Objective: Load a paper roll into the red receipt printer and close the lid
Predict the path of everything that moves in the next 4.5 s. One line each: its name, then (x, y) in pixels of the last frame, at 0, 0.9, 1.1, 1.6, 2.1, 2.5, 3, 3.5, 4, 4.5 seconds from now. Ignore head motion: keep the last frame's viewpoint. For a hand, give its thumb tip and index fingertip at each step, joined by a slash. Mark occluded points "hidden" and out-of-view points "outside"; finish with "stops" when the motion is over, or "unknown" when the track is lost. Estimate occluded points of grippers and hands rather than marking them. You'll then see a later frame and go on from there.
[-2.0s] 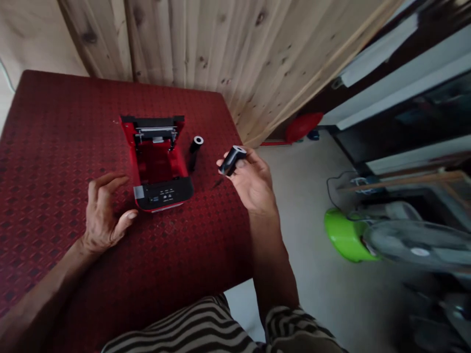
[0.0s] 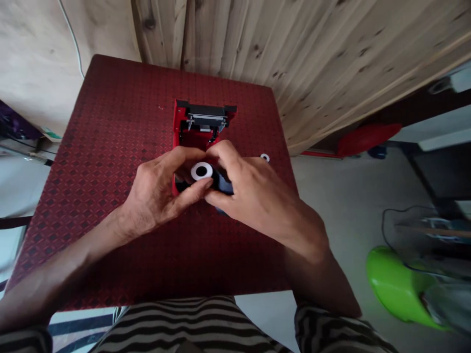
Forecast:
black paper roll with white end: (206, 175) (211, 164) (202, 161) (199, 160) (196, 163) (200, 162) hidden hidden hidden hidden
red and black receipt printer's hinged lid: (205, 118) (205, 118) (205, 118) (205, 118) (205, 118) (210, 129) (204, 147) (203, 148) (207, 117) (207, 117)
left hand: (211, 181)/(209, 161) (181, 180)/(176, 154) (188, 198)/(176, 159) (190, 201)/(180, 163) (175, 163)/(169, 126) (190, 114)/(198, 119) (194, 184)/(197, 165) (199, 210)/(198, 168) (187, 208)/(169, 159) (179, 197)/(184, 173)
right hand: (206, 186)/(201, 168) (218, 171)/(198, 156) (208, 160)/(193, 154) (204, 158)/(192, 159) (201, 166)/(199, 172) (210, 178)/(202, 174) (211, 181)/(205, 178) (206, 183)/(203, 175) (238, 189)/(220, 182) (231, 199)/(216, 193)

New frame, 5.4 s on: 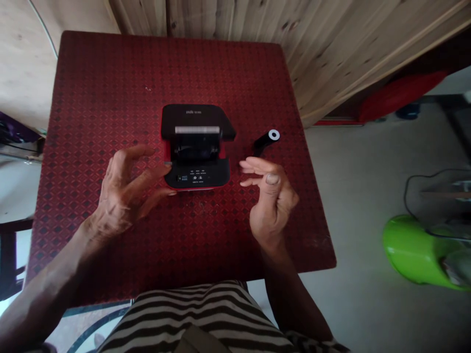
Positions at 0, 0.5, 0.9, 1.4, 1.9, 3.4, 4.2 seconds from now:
black paper roll with white end: (194, 150) (194, 150) (188, 146) (191, 148) (189, 143) (286, 106) (272, 137)
left hand: (172, 190)/(172, 167) (177, 193)/(168, 162) (180, 194)/(154, 149) (179, 194)/(161, 151) stops
right hand: (269, 175)/(244, 162) (224, 154)/(207, 148) (189, 143)/(182, 144) (191, 151)/(186, 152) (191, 143)/(187, 143) (266, 126)/(272, 96) (240, 147)/(243, 123)

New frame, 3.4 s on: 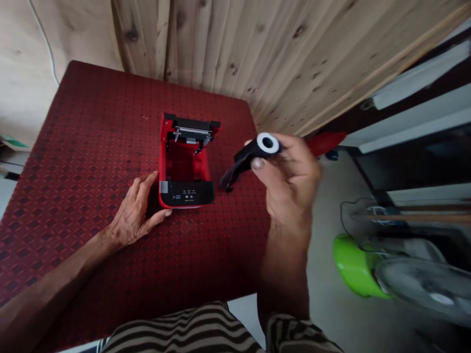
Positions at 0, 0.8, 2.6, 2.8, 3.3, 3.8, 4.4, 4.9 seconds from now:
black paper roll with white end: (258, 149) (222, 164) stops
black paper roll with white end: (239, 167) (239, 167) (189, 187) (192, 195) (187, 169) (188, 166) (183, 176) (184, 174)
left hand: (170, 209)/(159, 171) (168, 208)/(159, 169) (183, 202)/(181, 181) (184, 207)/(185, 185) (144, 187)/(143, 177) (148, 190)/(150, 182) (165, 178)/(169, 164) (175, 123)/(175, 107)
right hand: (246, 161)/(249, 142) (223, 173)/(226, 154) (200, 210)/(199, 179) (204, 193)/(180, 180) (200, 171)/(181, 165) (196, 169)/(178, 166) (191, 170)/(179, 174) (194, 187)/(184, 182)

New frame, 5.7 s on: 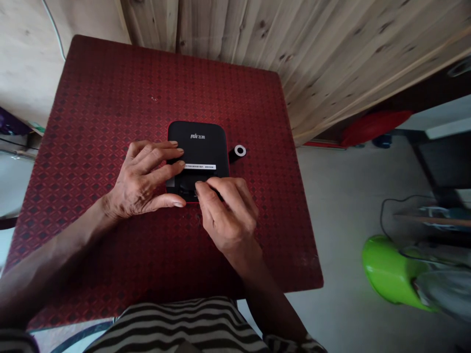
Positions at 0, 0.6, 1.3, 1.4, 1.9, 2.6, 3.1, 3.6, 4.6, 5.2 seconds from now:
black paper roll with white end: hidden hidden hidden hidden (198, 158) (188, 156) (192, 162) (190, 157) (193, 160) (193, 159)
red and black receipt printer's hinged lid: (198, 147) (201, 110) stops
left hand: (184, 205)/(188, 169) (157, 188)/(166, 164) (175, 202)/(177, 180) (178, 203)/(180, 181) (183, 204)/(176, 177) (158, 200)/(151, 157) (159, 199)/(157, 161) (160, 199)/(160, 162) (163, 200)/(166, 166) (163, 197)/(165, 165)
right hand: (203, 190)/(193, 187) (234, 210)/(226, 219) (213, 207)/(212, 215) (213, 207)/(212, 215) (216, 208)/(216, 220) (196, 153)/(185, 152) (194, 161)/(188, 164) (196, 158)/(193, 159) (194, 161)/(190, 167) (197, 162)/(184, 154)

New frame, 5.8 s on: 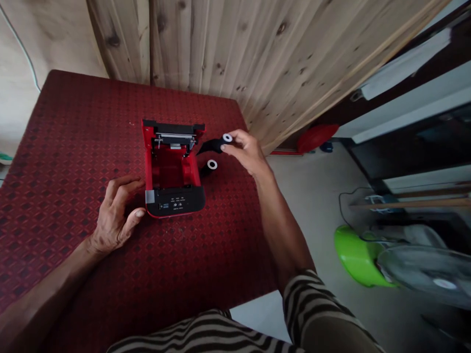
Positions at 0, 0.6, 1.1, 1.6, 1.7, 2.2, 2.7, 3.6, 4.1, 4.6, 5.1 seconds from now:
black paper roll with white end: (209, 168) (209, 168) (210, 167) (217, 187) (220, 196) (163, 180) (171, 185) (175, 178) (175, 179) (170, 180) hidden
red and black receipt printer's hinged lid: (173, 135) (173, 135) (173, 135) (173, 135) (173, 135) (173, 135) (173, 135) (173, 135) (173, 135) (176, 135) (175, 163)
left hand: (143, 211)/(144, 183) (144, 208)/(145, 182) (143, 207)/(144, 183) (153, 199)/(144, 171) (173, 208)/(172, 168) (158, 191)/(156, 175) (167, 190)/(169, 173) (132, 194)/(131, 182) (134, 197)/(137, 192) (152, 145)/(141, 111) (161, 188)/(173, 182)
right hand: (221, 147)/(223, 141) (231, 159)/(236, 151) (205, 165)/(207, 163) unknown

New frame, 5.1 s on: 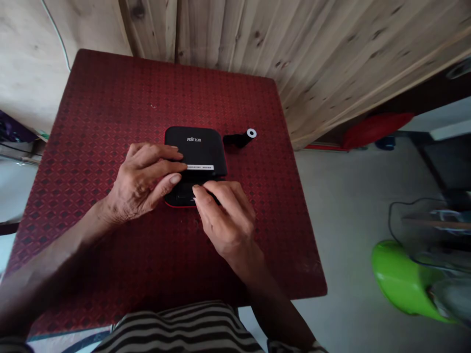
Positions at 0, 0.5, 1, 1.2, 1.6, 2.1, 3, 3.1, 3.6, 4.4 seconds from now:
red and black receipt printer's hinged lid: (194, 150) (194, 151) (196, 119) stops
left hand: (178, 176)/(191, 171) (175, 207)/(189, 178) (154, 187)/(163, 173) (170, 208)/(170, 186) (178, 207)/(174, 187) (178, 208)/(171, 182) (170, 208)/(158, 166) (169, 209)/(159, 167) (169, 209)/(160, 168) (170, 209)/(163, 169)
right hand: (202, 199)/(186, 193) (191, 197)/(190, 189) (226, 210)/(224, 224) (213, 211)/(214, 225) (211, 210)/(210, 219) (214, 209)/(216, 221) (189, 156)/(182, 157) (190, 158)/(184, 158) (189, 161)/(186, 160) (189, 164)/(187, 164)

